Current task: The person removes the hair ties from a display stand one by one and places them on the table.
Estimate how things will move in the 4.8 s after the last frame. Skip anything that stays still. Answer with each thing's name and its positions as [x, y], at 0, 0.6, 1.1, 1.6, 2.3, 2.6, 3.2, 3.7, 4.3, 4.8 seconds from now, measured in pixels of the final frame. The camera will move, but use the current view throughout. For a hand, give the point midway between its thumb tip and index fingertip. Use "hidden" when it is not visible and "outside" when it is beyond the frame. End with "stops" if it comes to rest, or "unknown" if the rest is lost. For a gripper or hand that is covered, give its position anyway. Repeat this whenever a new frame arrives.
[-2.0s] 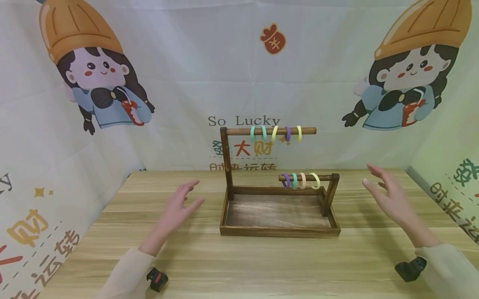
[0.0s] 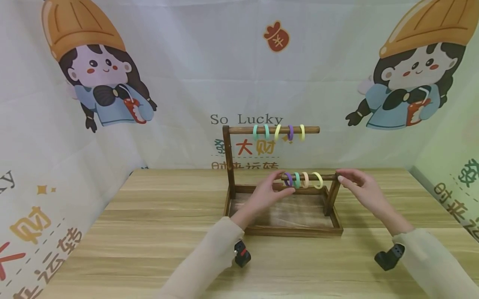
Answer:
purple hair tie: [290, 180] [290, 179] [287, 177] [269, 178] [247, 189] [239, 194] [229, 201] [218, 209] [208, 219] [193, 229]
left hand: [281, 177] [285, 175] [282, 175] [267, 174] [246, 187] [240, 190] [231, 198] [222, 205] [213, 214] [198, 224]

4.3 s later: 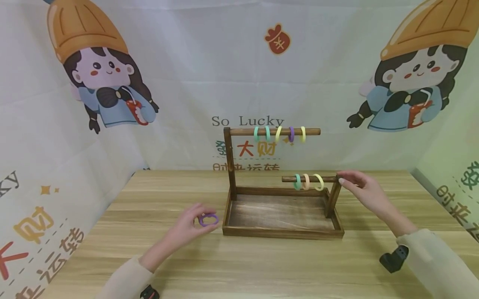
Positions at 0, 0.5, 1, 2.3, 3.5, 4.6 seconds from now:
purple hair tie: [209, 220] [194, 230] [185, 238] [184, 252] stops
left hand: [214, 215] [199, 225] [191, 232] [195, 233] [241, 212] [262, 192]

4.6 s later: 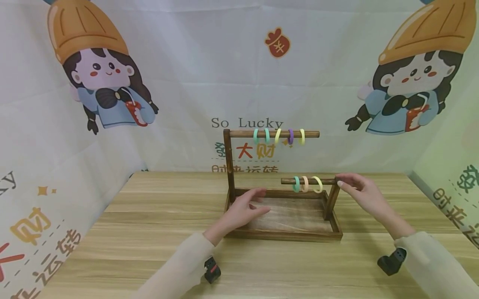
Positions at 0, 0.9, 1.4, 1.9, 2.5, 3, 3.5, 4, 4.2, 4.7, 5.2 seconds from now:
mint green hair tie: [296, 184] [296, 184] [296, 184] [296, 184] [297, 182] [293, 180] [280, 178] [267, 178] [265, 179] [259, 190] [254, 202]
left hand: [261, 194] [277, 185] [284, 181] [287, 178] [291, 178] [287, 178] [275, 174] [263, 175] [261, 176] [255, 187] [251, 199]

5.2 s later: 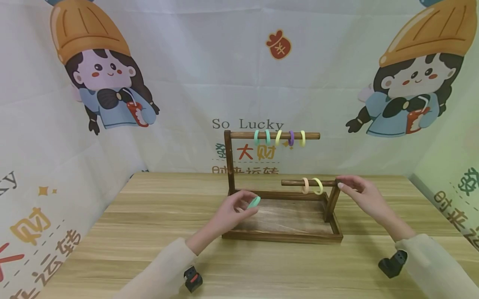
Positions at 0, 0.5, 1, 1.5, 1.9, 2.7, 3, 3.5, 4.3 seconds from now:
mint green hair tie: [254, 203] [246, 219] [236, 232] [225, 239] [218, 245] [210, 252] stops
left hand: [251, 200] [245, 214] [236, 227] [226, 234] [220, 239] [213, 247] [213, 247] [219, 235] [244, 225]

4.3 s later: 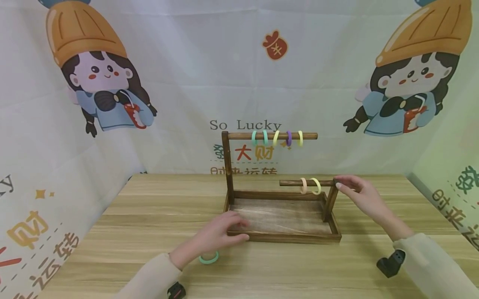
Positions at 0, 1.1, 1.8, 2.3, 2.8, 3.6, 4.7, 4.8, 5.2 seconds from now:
left hand: [243, 226] [254, 206] [262, 193] [266, 186] [272, 180] [287, 174] [297, 181] stops

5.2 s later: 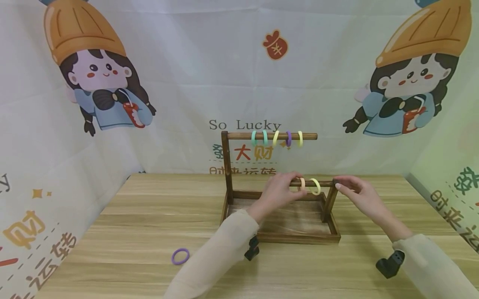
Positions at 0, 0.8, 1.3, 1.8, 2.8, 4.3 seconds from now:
peach hair tie: [302, 184] [293, 181] [287, 181] [280, 180] [265, 186] [254, 204]
left hand: [295, 183] [287, 180] [282, 179] [275, 179] [261, 183] [251, 200]

